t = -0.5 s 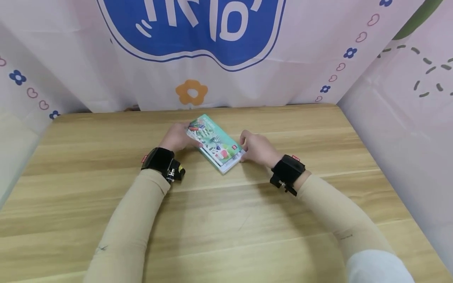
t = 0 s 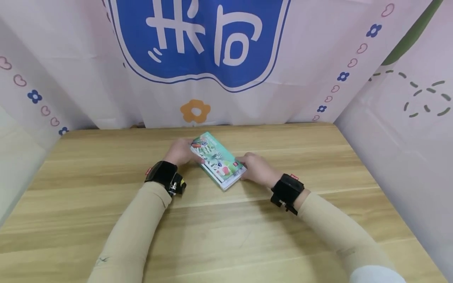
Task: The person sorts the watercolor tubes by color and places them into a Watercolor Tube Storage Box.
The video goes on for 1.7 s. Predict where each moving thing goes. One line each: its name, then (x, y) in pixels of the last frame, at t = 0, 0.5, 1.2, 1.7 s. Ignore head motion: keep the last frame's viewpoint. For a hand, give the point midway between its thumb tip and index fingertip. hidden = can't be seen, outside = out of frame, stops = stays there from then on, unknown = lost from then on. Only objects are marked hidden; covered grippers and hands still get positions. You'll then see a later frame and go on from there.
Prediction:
left hand: (194, 151) (194, 152) (190, 155) (190, 176)

